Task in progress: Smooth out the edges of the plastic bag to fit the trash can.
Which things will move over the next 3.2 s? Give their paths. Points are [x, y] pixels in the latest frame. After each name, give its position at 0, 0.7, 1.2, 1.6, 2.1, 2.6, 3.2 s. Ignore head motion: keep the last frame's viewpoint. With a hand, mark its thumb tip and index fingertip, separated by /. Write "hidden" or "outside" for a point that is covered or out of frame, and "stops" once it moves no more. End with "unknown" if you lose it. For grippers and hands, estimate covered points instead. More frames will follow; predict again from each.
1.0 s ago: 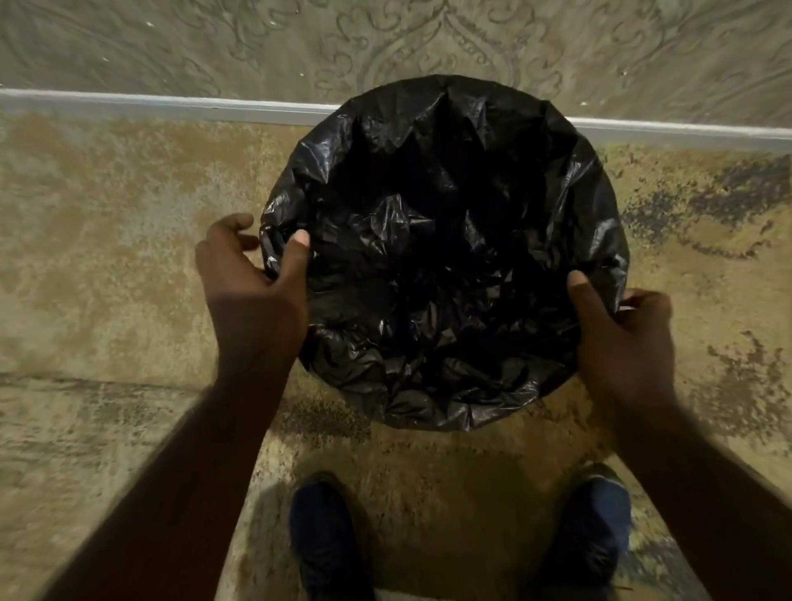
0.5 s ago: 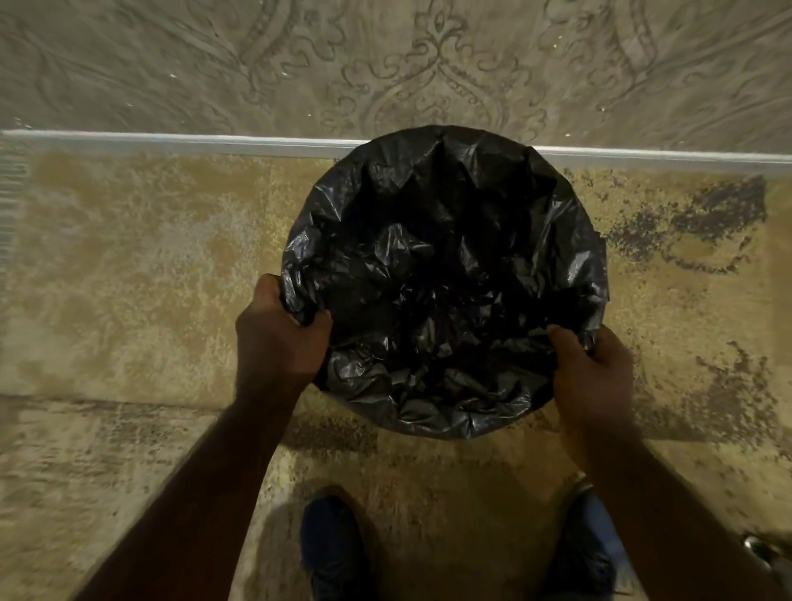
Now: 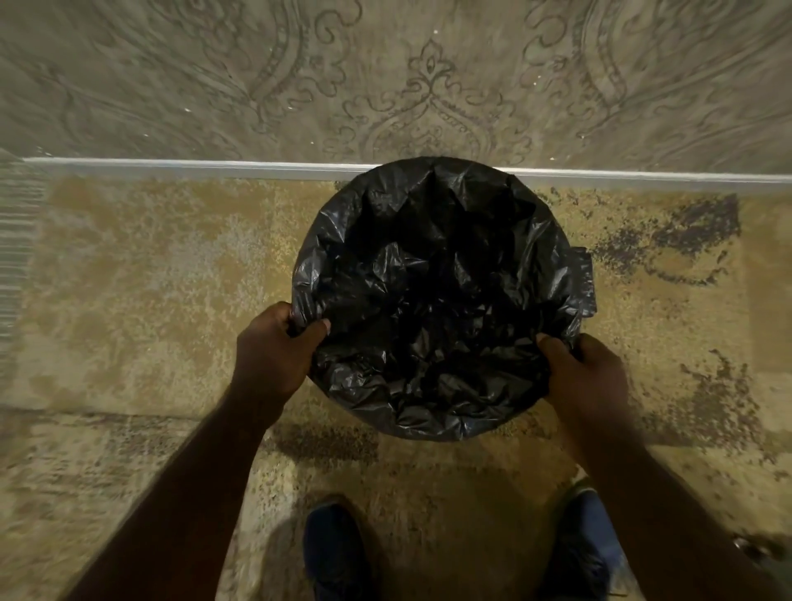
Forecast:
round trash can with black liner: [437, 297] [488, 205] hidden hidden hidden outside outside
left hand: [322, 316]/[313, 322] [201, 289]/[197, 288] unknown
right hand: [540, 331]/[537, 351] outside/[786, 333] unknown

